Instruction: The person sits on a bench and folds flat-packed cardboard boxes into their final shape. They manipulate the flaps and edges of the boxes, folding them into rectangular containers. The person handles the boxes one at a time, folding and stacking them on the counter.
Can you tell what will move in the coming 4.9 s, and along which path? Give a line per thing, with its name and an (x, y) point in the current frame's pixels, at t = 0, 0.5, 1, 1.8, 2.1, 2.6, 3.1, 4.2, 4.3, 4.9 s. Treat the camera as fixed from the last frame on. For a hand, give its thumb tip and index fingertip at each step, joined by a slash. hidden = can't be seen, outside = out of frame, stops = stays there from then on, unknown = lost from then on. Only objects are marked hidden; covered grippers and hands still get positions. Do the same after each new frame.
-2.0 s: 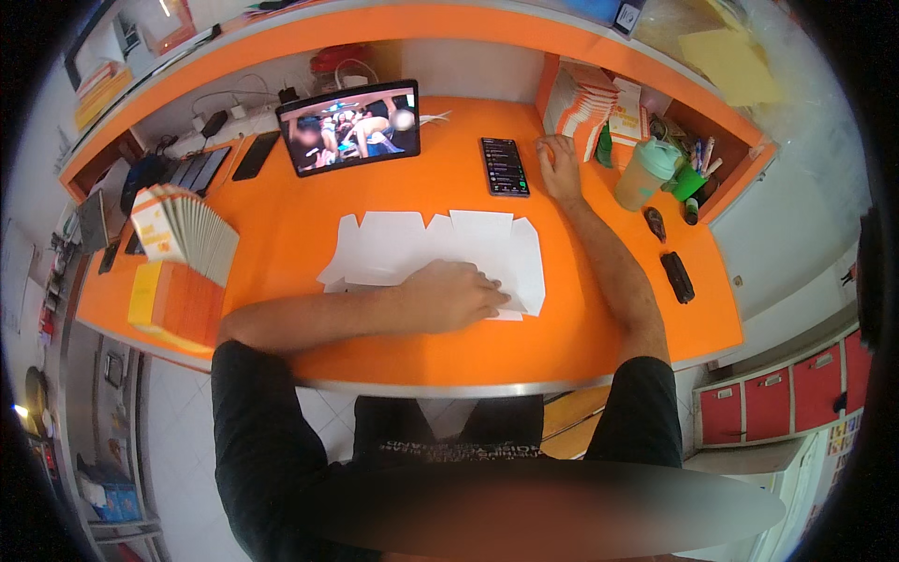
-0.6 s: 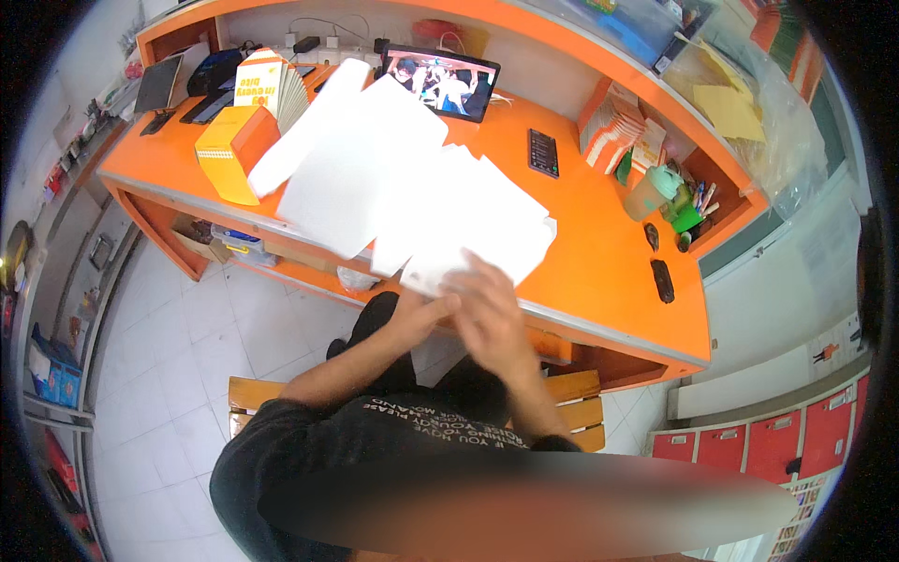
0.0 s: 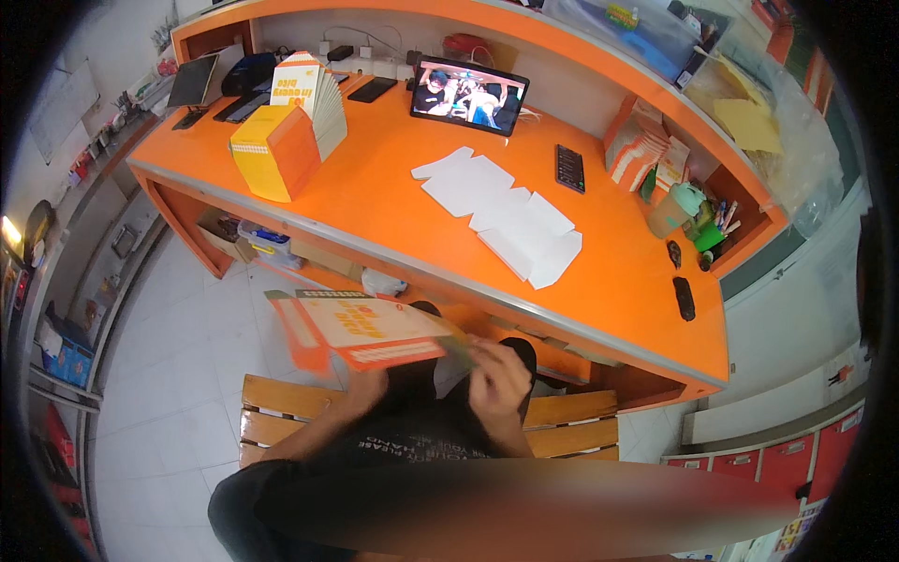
printed cardboard food box: (368, 330) (351, 364) (369, 376) (405, 322) (405, 326) (411, 325) (417, 337) (394, 347) (384, 354) (383, 353)
left hand: (395, 364)/(392, 336) (398, 368)/(399, 352) (398, 373)/(399, 359) (412, 370)/(417, 363) (420, 376)/(428, 365) (411, 355)/(414, 348) (410, 363)/(414, 360) (411, 366)/(417, 351) (409, 371)/(415, 351) (419, 369)/(425, 359)
right hand: (472, 356)/(469, 348) (433, 378)/(434, 373) (427, 378)/(428, 369) (427, 376)/(429, 356) (427, 370)/(433, 350) (432, 361)/(434, 350) (426, 360)/(429, 356) (426, 364)/(438, 354) (419, 368)/(432, 353) (424, 366)/(434, 360)

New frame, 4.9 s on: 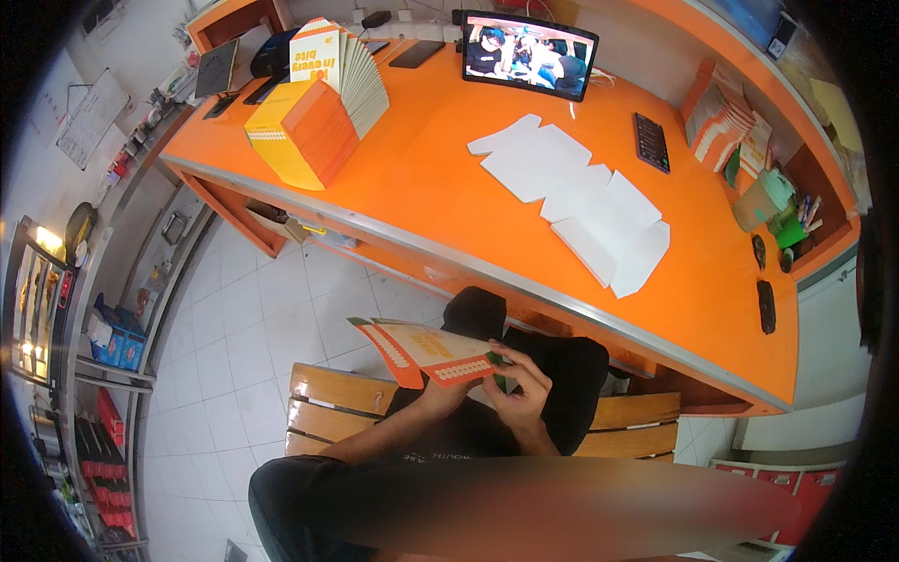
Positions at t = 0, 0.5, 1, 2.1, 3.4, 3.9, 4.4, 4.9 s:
printed cardboard food box: (438, 354) (438, 338) (441, 355) (430, 346) (450, 352) (441, 331) (438, 355) (444, 350)
left hand: (478, 370)/(486, 359) (469, 368)/(471, 346) (479, 385)/(484, 368) (461, 350)/(459, 339) (441, 344)/(455, 340) (450, 381)/(452, 356) (463, 383)/(458, 380) (453, 373)/(458, 351)
right hand: (483, 374)/(494, 368) (477, 368)/(478, 353) (479, 374)/(480, 365) (488, 366)/(493, 350) (475, 372)/(477, 354) (476, 382)/(474, 372) (478, 381)/(485, 374) (465, 381)/(468, 371)

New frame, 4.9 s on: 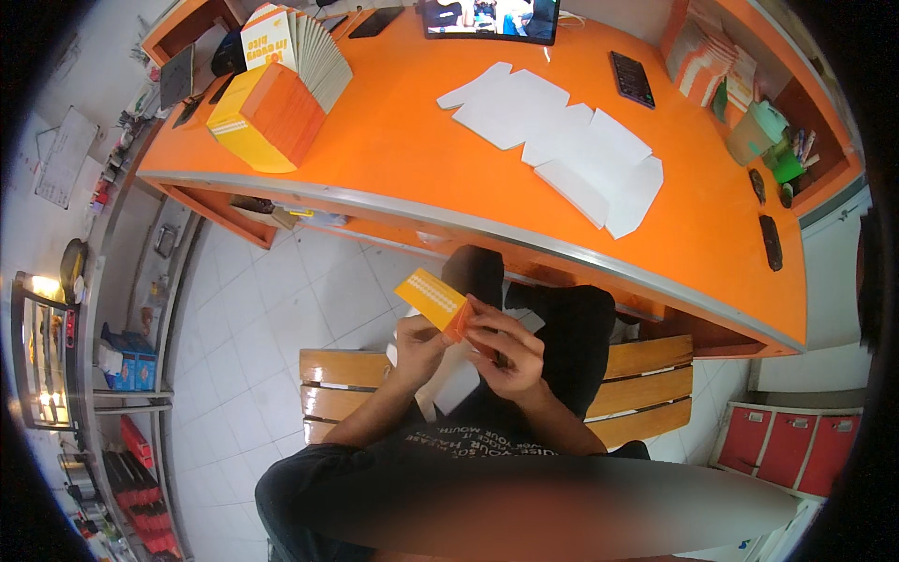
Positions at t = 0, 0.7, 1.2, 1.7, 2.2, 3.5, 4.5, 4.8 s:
printed cardboard food box: (441, 315) (469, 346) (458, 303) (461, 307) (427, 318) (456, 312) (482, 313) (455, 307)
left hand: (455, 338)/(457, 314) (475, 357)/(476, 348) (446, 326)/(452, 325) (476, 349)/(470, 318) (463, 352)/(463, 324) (472, 346)/(472, 322) (401, 324)/(432, 308) (470, 375)/(467, 339)
right hand: (467, 344)/(468, 333) (467, 369)/(468, 339) (469, 391)/(485, 313) (468, 376)/(491, 319) (483, 359)/(494, 321) (493, 342)/(500, 335) (506, 341)/(517, 339) (482, 359)/(505, 352)

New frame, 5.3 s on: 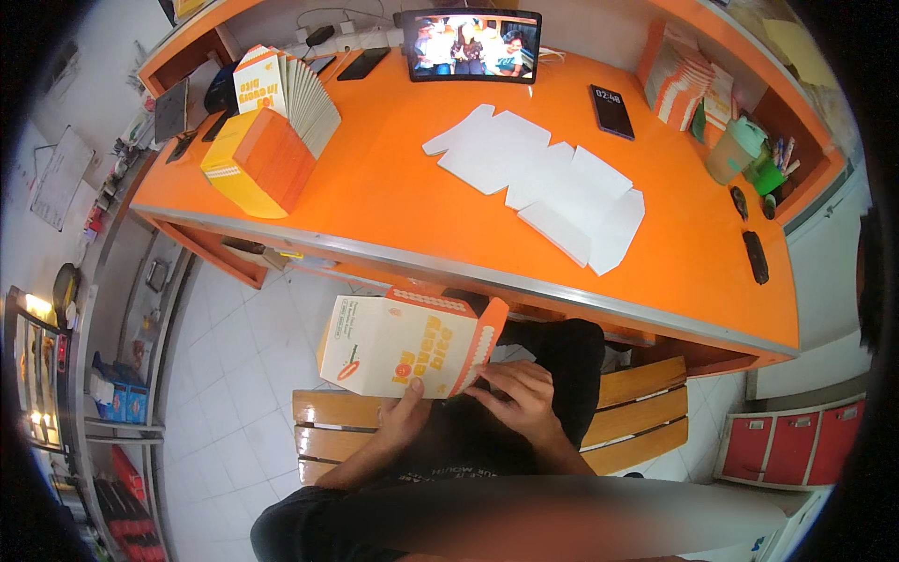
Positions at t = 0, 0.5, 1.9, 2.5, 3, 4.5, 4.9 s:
printed cardboard food box: (407, 344) (434, 358) (386, 360) (358, 364) (344, 371) (205, 361) (213, 333)
left hand: (415, 378)/(418, 350) (430, 410)/(422, 365) (431, 360)/(436, 352) (396, 357)/(397, 356) (377, 363)/(369, 364) (230, 352)/(228, 360) (235, 333)/(232, 341)
right hand: (468, 393)/(478, 365) (474, 403)/(494, 376) (450, 383)/(447, 363) (157, 442)/outside (556, 161)/(531, 138) (189, 26)/(195, 20) (201, 7)/(205, 7)

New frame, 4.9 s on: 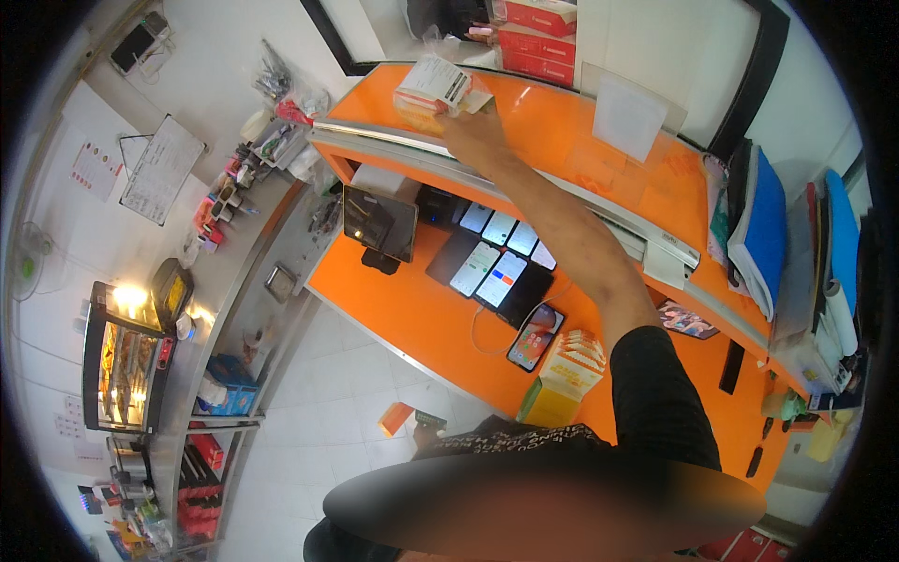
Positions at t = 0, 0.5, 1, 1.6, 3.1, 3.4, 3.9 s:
printed cardboard food box: (407, 419) (378, 429) (426, 336) (631, 429) (718, 466) (708, 454) (703, 430)
left hand: (432, 425)/(424, 427) (396, 410)/(391, 410) (419, 372)/(420, 337) (595, 395)/(644, 387) (714, 481)/(723, 477) (704, 489)/(723, 466) (710, 474)/(729, 437)
right hand: (446, 125)/(446, 119) (428, 133)/(424, 99) (539, 365)/(519, 304) (605, 480)/(621, 460) (729, 485)/(732, 483) (724, 471)/(727, 472) (711, 461)/(723, 439)

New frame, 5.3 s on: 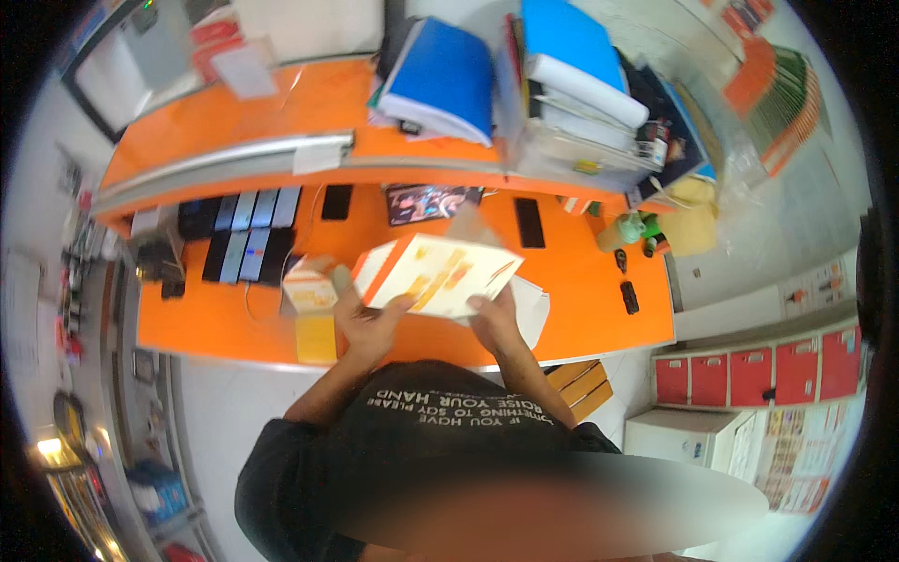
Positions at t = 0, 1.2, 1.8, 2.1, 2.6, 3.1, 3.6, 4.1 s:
printed cardboard food box: (435, 274) (278, 331) (296, 341) (316, 300) (341, 290) (358, 283) (338, 302) (354, 325)
stack of nested folded boxes: (315, 306) (315, 306) (322, 369) (325, 317) (346, 305) (361, 296) (343, 311) (357, 328)
left hand: (403, 291)/(386, 264) (328, 338)/(297, 316) (281, 334)/(274, 300) (296, 310)/(274, 280) (325, 291)/(313, 268) (347, 280)/(330, 262) (343, 303)/(305, 268) (365, 347)/(331, 311)
right hand: (463, 294)/(495, 243) (342, 358)/(322, 323) (348, 357)/(328, 311) (339, 337)/(344, 328) (356, 321)/(385, 332) (371, 303)/(394, 305) (381, 349)/(373, 292) (390, 299)/(357, 284)

